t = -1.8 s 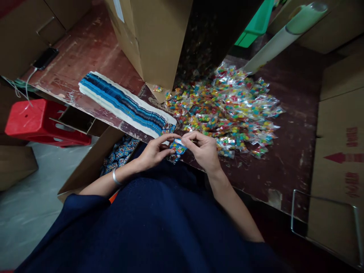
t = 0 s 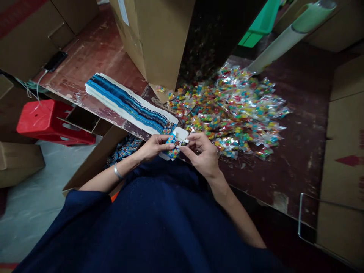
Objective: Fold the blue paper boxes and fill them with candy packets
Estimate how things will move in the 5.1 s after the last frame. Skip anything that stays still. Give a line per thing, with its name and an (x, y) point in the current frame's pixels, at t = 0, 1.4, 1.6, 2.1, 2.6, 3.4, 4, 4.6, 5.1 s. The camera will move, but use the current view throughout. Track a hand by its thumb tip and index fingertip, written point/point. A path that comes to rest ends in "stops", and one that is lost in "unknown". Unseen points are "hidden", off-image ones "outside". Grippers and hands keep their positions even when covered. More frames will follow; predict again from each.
blue paper box: (174, 144) (177, 149) (172, 154) (157, 165) (185, 146) (181, 151) (173, 152) hidden hidden
blue paper box: hidden (170, 128) (170, 128) (170, 128) (170, 128) (170, 128) (170, 128) (171, 127) (174, 142)
left hand: (178, 147)/(178, 145) (180, 150)/(180, 137) (175, 151)/(169, 143) (156, 167)/(158, 166) (185, 152)/(183, 143) (184, 152)/(177, 139) (173, 151)/(176, 143) (159, 140)/(157, 145) (174, 148)/(180, 140)
right hand: (178, 147)/(186, 142) (183, 137)/(184, 144) (185, 146)/(183, 143) (204, 138)/(202, 141) (195, 139)/(193, 141) (184, 140)/(187, 143) (181, 141)/(178, 144) (174, 141)/(170, 142) (176, 151)/(178, 137)

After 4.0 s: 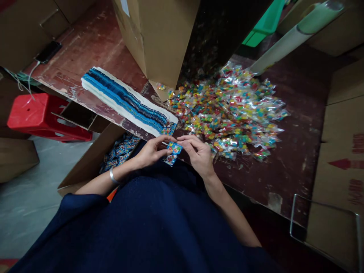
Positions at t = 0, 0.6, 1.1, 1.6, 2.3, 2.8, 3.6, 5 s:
blue paper box: (169, 129) (170, 126) (174, 142) (178, 144) (176, 150) (176, 151) (170, 156) (181, 142)
left hand: (172, 152)/(175, 143) (158, 139)/(156, 144) (174, 148)/(180, 140) (179, 146)/(176, 135) (181, 149)/(173, 138) (177, 151)/(176, 135) (172, 153)/(169, 143) (183, 149)/(178, 129)
right hand: (181, 141)/(178, 144) (173, 140)/(169, 141) (175, 151)/(178, 137) (181, 145)/(189, 136) (184, 140)/(188, 138) (180, 137)/(183, 140) (187, 155)/(187, 146) (187, 141)/(185, 136)

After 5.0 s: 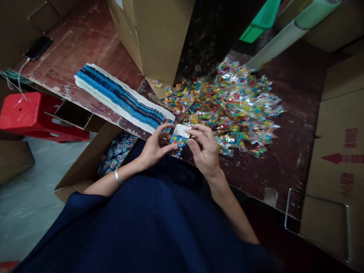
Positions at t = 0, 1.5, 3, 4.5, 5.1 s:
blue paper box: (168, 125) (168, 127) (176, 144) (157, 167) (181, 149)
left hand: (181, 148)/(175, 128) (127, 152)/(131, 141) (178, 147)/(176, 133) (156, 167)/(161, 155) (181, 152)/(180, 143)
right hand: (185, 140)/(183, 134) (161, 141)/(161, 134) (180, 140)/(181, 134) (206, 134)/(207, 126) (205, 129)/(211, 129)

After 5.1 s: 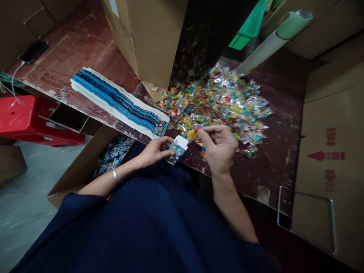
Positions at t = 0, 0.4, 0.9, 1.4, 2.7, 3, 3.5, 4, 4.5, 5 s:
blue paper box: (161, 128) (161, 128) (161, 128) (161, 128) (160, 135) (165, 148) (171, 143) (169, 152) (169, 151) (166, 169)
left hand: (177, 153)/(176, 145) (178, 148)/(174, 132) (178, 151)/(176, 143) (176, 149)/(168, 140) (159, 129)/(165, 134) (168, 155)/(173, 146) (172, 146)/(167, 133) (175, 151)/(166, 137) (171, 153)/(172, 137) (171, 165)/(163, 157)
right hand: (199, 130)/(204, 130) (182, 139)/(178, 137) (180, 144)/(179, 144) (175, 141)/(178, 140) (166, 155)/(162, 155) (167, 151)/(170, 141) (174, 144)/(182, 134) (177, 140)/(182, 138) (174, 139)/(177, 142) (165, 161)/(166, 160)

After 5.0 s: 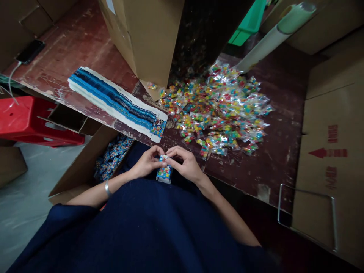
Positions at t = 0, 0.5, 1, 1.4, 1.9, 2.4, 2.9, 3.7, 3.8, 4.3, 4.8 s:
blue paper box: (165, 169) (152, 159) (175, 148) (174, 148) (177, 146) (174, 151) (171, 152) hidden hidden hidden hidden
blue paper box: (159, 127) (159, 127) (159, 127) (159, 127) (159, 127) (159, 127) (159, 127) (154, 131) (157, 137) (162, 148) (169, 147)
clear candy packet: hidden (203, 137) (180, 139) hidden hidden hidden hidden hidden hidden hidden hidden
left hand: (170, 165)/(162, 156) (150, 165)/(153, 160) (176, 153)/(175, 147) (175, 152)/(176, 142) (178, 150)/(175, 137) (177, 152)/(170, 139) (173, 153)/(175, 139) (152, 132)/(156, 138) (155, 129)/(161, 134) (165, 149)/(170, 147) (171, 148)/(171, 134)
right hand: (164, 161)/(165, 160) (203, 137)/(203, 140) (186, 135)/(187, 139) (181, 140)/(180, 143) (178, 143)/(181, 134) (178, 141)/(181, 143) (176, 138)/(177, 145) (165, 145)/(160, 146) (165, 153)/(158, 153) (165, 151)/(173, 147) (174, 143)/(173, 140)

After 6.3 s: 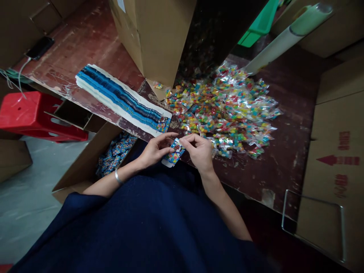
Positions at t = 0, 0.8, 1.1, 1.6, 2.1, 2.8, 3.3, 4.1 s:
blue paper box: (174, 153) (170, 153) (185, 151) (184, 148) (179, 149) hidden hidden hidden
blue paper box: (163, 124) (163, 124) (163, 124) (163, 124) (163, 124) (163, 124) (163, 124) (171, 153)
clear candy packet: hidden (207, 136) (191, 144) hidden hidden hidden hidden hidden
left hand: (177, 150)/(177, 135) (165, 158)/(168, 154) (180, 156)/(180, 150) (185, 154)/(184, 142) (181, 152)/(178, 138) (141, 157)/(147, 153) (157, 146)/(154, 148) (173, 160)/(179, 151)
right hand: (180, 138)/(182, 144) (215, 134)/(212, 133) (194, 141)/(191, 144) (187, 145)/(187, 144) (184, 140)/(186, 140) (163, 144)/(165, 135) (165, 138)/(162, 137) (174, 152)/(179, 151)

